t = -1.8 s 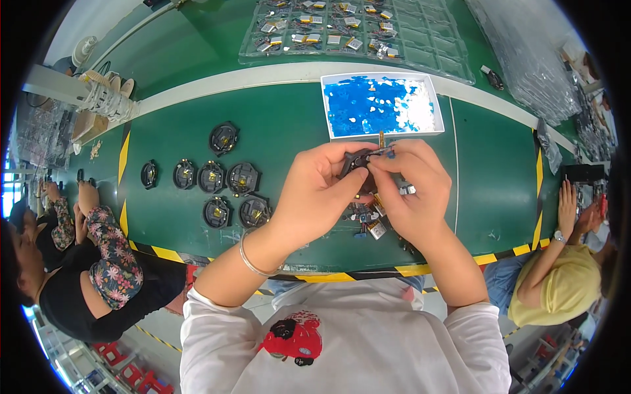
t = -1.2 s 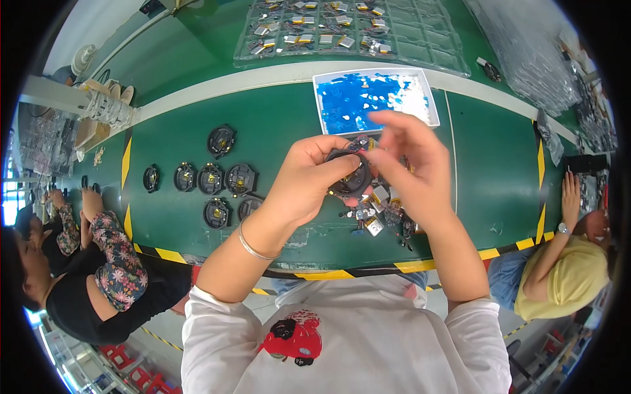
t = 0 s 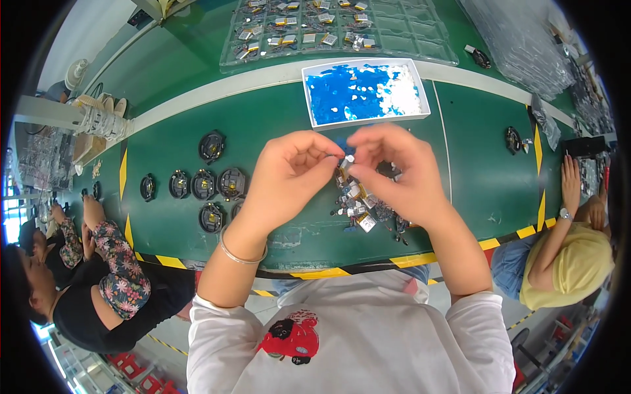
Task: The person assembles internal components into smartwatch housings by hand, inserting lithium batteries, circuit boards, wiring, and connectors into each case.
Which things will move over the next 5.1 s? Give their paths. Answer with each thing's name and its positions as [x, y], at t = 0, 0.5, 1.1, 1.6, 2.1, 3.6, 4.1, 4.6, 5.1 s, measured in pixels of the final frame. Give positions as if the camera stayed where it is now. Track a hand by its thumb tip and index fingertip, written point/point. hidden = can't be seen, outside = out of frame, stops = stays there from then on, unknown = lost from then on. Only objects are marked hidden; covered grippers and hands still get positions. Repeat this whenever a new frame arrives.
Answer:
black round watch housing: [212, 146] [212, 146] [212, 146] [212, 146] [280, 149] [338, 162] [330, 158] [330, 171] [336, 169]
battery and circuit board assembly: [346, 169] [358, 179] [353, 180] [389, 153] [396, 150] [382, 163] [377, 169] [366, 162] [369, 150]
left hand: [335, 162]/[338, 159] [350, 166]/[355, 163] [347, 165]/[350, 162] [308, 141]/[309, 125] [286, 152]/[283, 123] [342, 161]/[344, 146] [337, 157]/[337, 150] [334, 157]/[346, 155] [339, 151]/[353, 150]
right hand: [360, 164]/[357, 152] [358, 158]/[350, 143] [411, 106]/[409, 94] [373, 146]/[376, 139] [380, 149]/[381, 141] [359, 158]/[367, 152] [355, 163]/[360, 153] [366, 176]/[361, 154] [380, 159]/[378, 148]

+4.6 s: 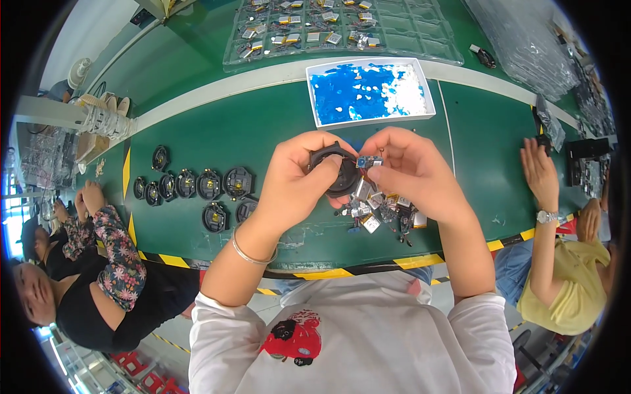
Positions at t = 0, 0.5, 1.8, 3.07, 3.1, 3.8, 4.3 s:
black round watch housing: [334, 171] [341, 168] [336, 185] [300, 168] [302, 171] [330, 174] [313, 174]
battery and circuit board assembly: [371, 163] [376, 146] [365, 164] [297, 125] [298, 127] [335, 137] [320, 131]
left hand: [339, 157]/[351, 155] [344, 151]/[358, 150] [314, 135]/[325, 131] [319, 137]/[321, 139] [323, 139]/[326, 141] [350, 170]/[363, 141] [341, 157]/[352, 143]
right hand: [371, 177]/[366, 154] [385, 160]/[383, 148] [337, 163]/[341, 158] [372, 156]/[367, 149] [367, 159]/[364, 151] [372, 166]/[374, 158] [371, 168]/[378, 166]

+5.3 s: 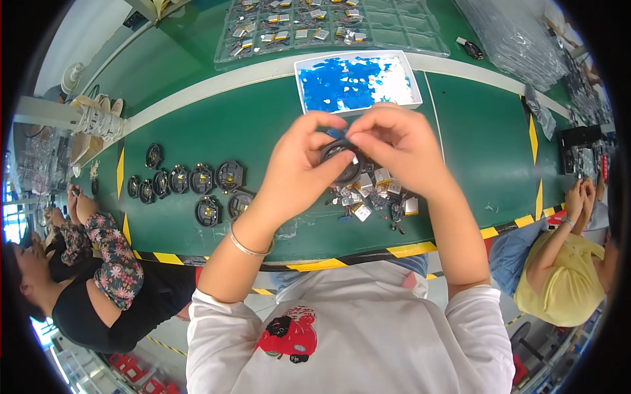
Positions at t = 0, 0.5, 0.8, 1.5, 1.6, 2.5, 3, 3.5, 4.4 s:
black round watch housing: [340, 162] [513, 121] stops
battery and circuit board assembly: [342, 136] [474, 135] [521, 141] stops
battery and circuit board assembly: hidden [350, 179] [345, 175] [347, 176] [350, 174] [351, 166] [342, 172] [317, 125] [389, 162]
left hand: [345, 154]/[344, 134] [330, 185]/[343, 174] [330, 166]/[338, 160] [350, 164]/[355, 155] [348, 163]/[351, 153] [344, 162]/[347, 161] [343, 155]/[346, 152] [299, 121]/[317, 111] [240, 219]/[252, 191]
right hand: [361, 135]/[358, 128] [515, 108]/[515, 109] [382, 147]/[376, 129] [356, 148]/[349, 140] [355, 148]/[348, 138] [362, 153]/[361, 144] [396, 110]/[399, 71] [337, 171]/[335, 126] [365, 161]/[367, 154]

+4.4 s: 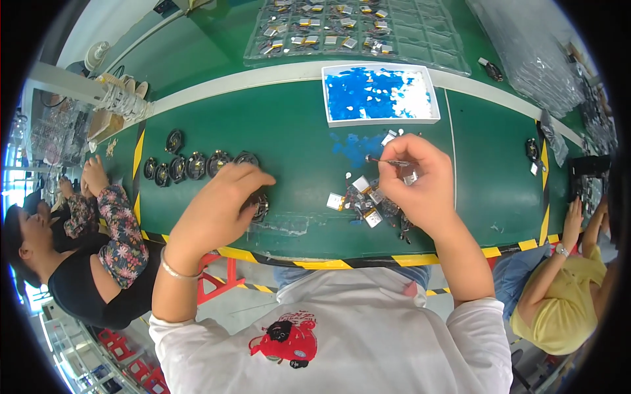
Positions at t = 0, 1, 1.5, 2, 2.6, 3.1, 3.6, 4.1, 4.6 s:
black round watch housing: [254, 206] [342, 152] [356, 153] [351, 160] [351, 158] [352, 156] [347, 160] [349, 170] [341, 171]
battery and circuit board assembly: [404, 172] [403, 179] [389, 168] [385, 172] [397, 173] [393, 170] [382, 154] [383, 145] [348, 135]
left hand: [254, 211]/[269, 185] [346, 149]/[355, 136] [352, 158]/[363, 141] [356, 163]/[366, 145] [362, 156]/[371, 148] [359, 159]/[368, 146] [354, 152]/[364, 148] [356, 158]/[361, 156] [357, 148]/[361, 146]
right hand: [382, 169]/[384, 162] [382, 171]/[385, 164] [383, 161]/[380, 154] [380, 160]/[379, 153] [376, 167]/[380, 159] [375, 164]/[379, 154] [384, 166]/[382, 144] [389, 159]/[389, 140] [370, 162]/[370, 154]

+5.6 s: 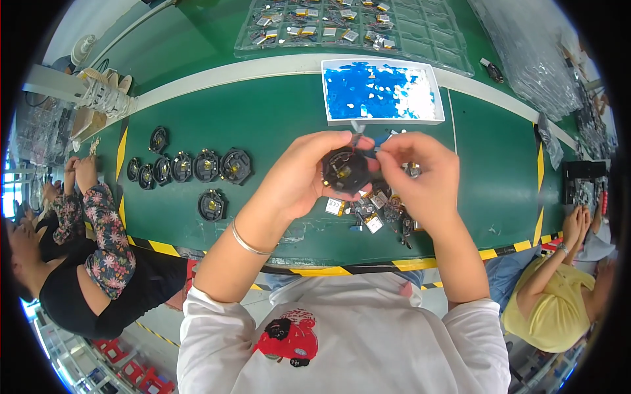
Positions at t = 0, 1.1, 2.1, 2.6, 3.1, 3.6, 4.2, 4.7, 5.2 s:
black round watch housing: [212, 204] [212, 204] [212, 204] [212, 204] [212, 204] [212, 204] [212, 204] [219, 208] [328, 164]
battery and circuit board assembly: hidden hidden [347, 194] [362, 205] [371, 192] [376, 193] [383, 184] [397, 178] [407, 174]
left hand: [350, 141]/[364, 147] [357, 153]/[365, 148] [345, 188]/[338, 186] [361, 191]/[371, 194] [368, 182]/[373, 180] [362, 181]/[369, 176] [359, 172]/[374, 149] [224, 208]/[204, 200] [336, 164]/[341, 145]
right hand: [381, 160]/[384, 145] [393, 150]/[391, 132] [449, 123]/[451, 108] [381, 184]/[371, 172] [376, 168]/[368, 162] [385, 168]/[384, 160] [372, 175]/[370, 154] [383, 175]/[379, 166] [394, 168]/[397, 161]

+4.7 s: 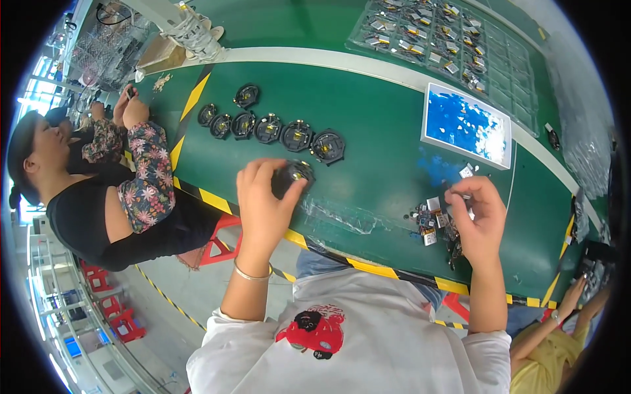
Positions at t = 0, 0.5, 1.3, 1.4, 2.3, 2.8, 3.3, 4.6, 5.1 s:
black round watch housing: [294, 179] [418, 173] [453, 181] [454, 180] [446, 186] [438, 181] [444, 213] [445, 191] [445, 190]
battery and circuit board assembly: [465, 204] [475, 203] [473, 202] [476, 203] [474, 189] [467, 190] [463, 187] [459, 163] [459, 162]
left hand: [297, 182]/[281, 167] [425, 175]/[433, 161] [455, 183]/[470, 161] [457, 186]/[470, 167] [450, 176]/[459, 174] [444, 174]/[453, 172] [457, 201]/[455, 186] [456, 178]/[461, 172] [455, 179]/[459, 172]
right hand: [455, 198]/[455, 189] [465, 195]/[471, 189] [468, 187]/[477, 184] [468, 187]/[477, 185] [466, 186]/[473, 178] [472, 198]/[475, 184] [476, 193]/[472, 171] [467, 196]/[471, 185] [467, 192]/[472, 184]

